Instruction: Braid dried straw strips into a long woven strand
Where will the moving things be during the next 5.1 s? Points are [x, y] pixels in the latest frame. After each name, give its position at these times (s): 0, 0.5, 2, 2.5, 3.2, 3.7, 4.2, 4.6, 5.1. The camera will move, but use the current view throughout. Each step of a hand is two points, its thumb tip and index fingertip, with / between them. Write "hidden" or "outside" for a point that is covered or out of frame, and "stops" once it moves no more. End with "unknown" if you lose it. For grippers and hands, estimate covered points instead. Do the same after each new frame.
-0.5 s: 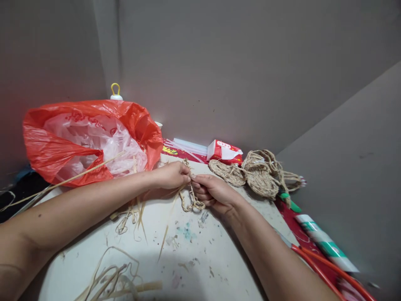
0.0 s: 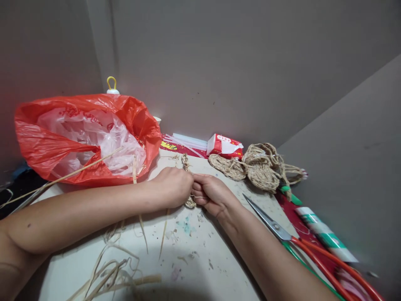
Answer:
left hand: [187, 188]/[186, 191] [194, 164]/[189, 173] [192, 178]/[188, 182] [191, 176]/[188, 180] [194, 174]/[191, 178] [197, 176]/[190, 178] [198, 177]/[195, 183] [193, 175]/[191, 183] [189, 193]/[190, 189]
right hand: [185, 176]/[200, 184] [192, 171]/[202, 177] [195, 179]/[200, 188] [190, 181]/[186, 189] [193, 198]/[200, 212] [190, 171]/[193, 181] [189, 172]/[198, 184] [192, 176]/[201, 182] [189, 179]/[202, 184]

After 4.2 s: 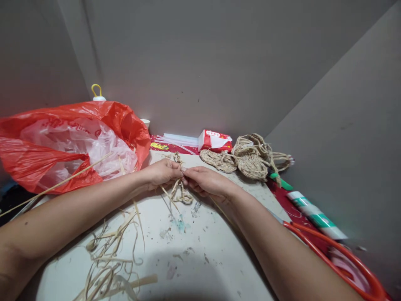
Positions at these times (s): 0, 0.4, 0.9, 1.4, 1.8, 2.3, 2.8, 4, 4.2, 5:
braided straw strand: [180, 181] [182, 181] [181, 171] [184, 177] [182, 177] [181, 178] [181, 178] [183, 173] [187, 181] [182, 182]
left hand: [187, 175]/[185, 180] [182, 173]/[181, 181] [180, 191]/[181, 187] [183, 164]/[179, 173] [183, 172]/[183, 176] [178, 175]/[180, 180] [182, 178]/[181, 183] [186, 178]/[181, 182] [185, 178]/[182, 182] [188, 176]/[183, 182]
right hand: [178, 171]/[188, 181] [182, 174]/[190, 179] [179, 177]/[192, 181] [183, 173]/[192, 177] [182, 174]/[187, 178] [181, 180]/[184, 186] [185, 178]/[183, 186] unknown

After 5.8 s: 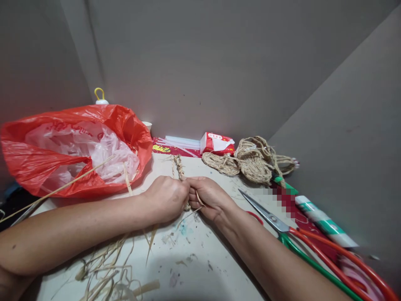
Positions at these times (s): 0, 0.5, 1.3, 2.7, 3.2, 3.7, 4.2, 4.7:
braided straw strand: [182, 176] [183, 182] [182, 186] [182, 180] [184, 183] [184, 184] [182, 185] [178, 176]
left hand: [186, 197]/[183, 197] [179, 170]/[180, 178] [183, 183]/[179, 188] [188, 176]/[183, 182] [189, 174]/[184, 182] [188, 181]/[187, 188] [180, 183]/[175, 191] unknown
right hand: [179, 179]/[190, 188] [183, 174]/[190, 182] [179, 186]/[184, 193] [181, 211]/[173, 209] [188, 165]/[191, 179] [183, 178]/[194, 189] [180, 181]/[189, 189] [177, 183]/[189, 192]

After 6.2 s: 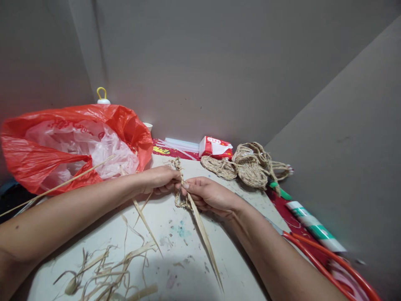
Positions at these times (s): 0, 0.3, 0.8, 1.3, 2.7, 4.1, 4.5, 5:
left hand: [182, 183]/[177, 188] [185, 187]/[181, 193] [186, 184]/[179, 190] [187, 185]/[181, 191] [187, 185]/[183, 190] [186, 213]/[187, 216] [181, 175]/[177, 183] [182, 183]/[176, 187]
right hand: [181, 183]/[185, 194] [181, 189]/[182, 198] [187, 187]/[187, 196] [183, 185]/[185, 195] [180, 179]/[188, 192] [176, 183]/[185, 194] [183, 177]/[191, 186] [181, 182]/[186, 190]

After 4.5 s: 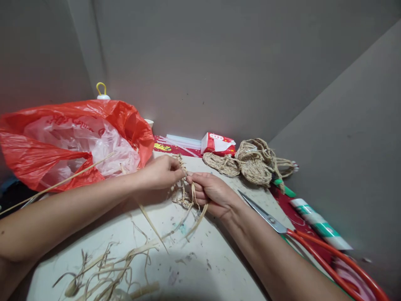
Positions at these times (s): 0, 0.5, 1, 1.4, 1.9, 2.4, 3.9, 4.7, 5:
single dried straw strip: [148, 217] [148, 217] [148, 217] [148, 217] [148, 217] [113, 176] [150, 208] stops
left hand: [183, 172]/[179, 180] [184, 180]/[178, 184] [174, 160]/[167, 166] [189, 125]/[180, 128] [126, 162]/[112, 168] [140, 153]/[138, 158] [167, 175]/[175, 166] [184, 180]/[184, 187] [187, 183]/[185, 189]
right hand: [185, 174]/[193, 183] [183, 179]/[189, 187] [185, 180]/[192, 186] [184, 182]/[195, 188] [182, 183]/[191, 189] [183, 182]/[192, 189] [185, 179]/[186, 187] [186, 180]/[189, 189] [186, 186]/[190, 194]

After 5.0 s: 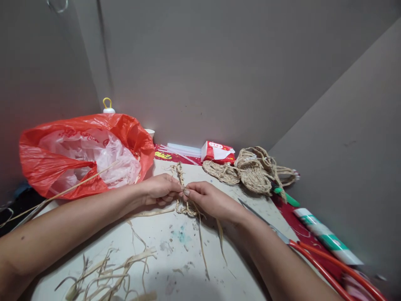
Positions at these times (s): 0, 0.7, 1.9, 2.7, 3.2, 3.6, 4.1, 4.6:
single dried straw strip: [152, 213] [152, 213] [152, 213] [152, 213] [166, 211] [162, 185] [146, 224] hidden
left hand: [185, 191]/[183, 197] [183, 187]/[179, 192] [187, 189]/[184, 196] [173, 186]/[169, 192] [164, 212]/[164, 218] [156, 188]/[158, 191] [184, 192]/[181, 192] [185, 190]/[183, 195]
right hand: [184, 194]/[188, 202] [181, 191]/[181, 204] [179, 183]/[187, 200] [184, 184]/[197, 198] [184, 185]/[197, 198] [183, 185]/[196, 198] [184, 185]/[197, 198] [185, 182]/[195, 197]

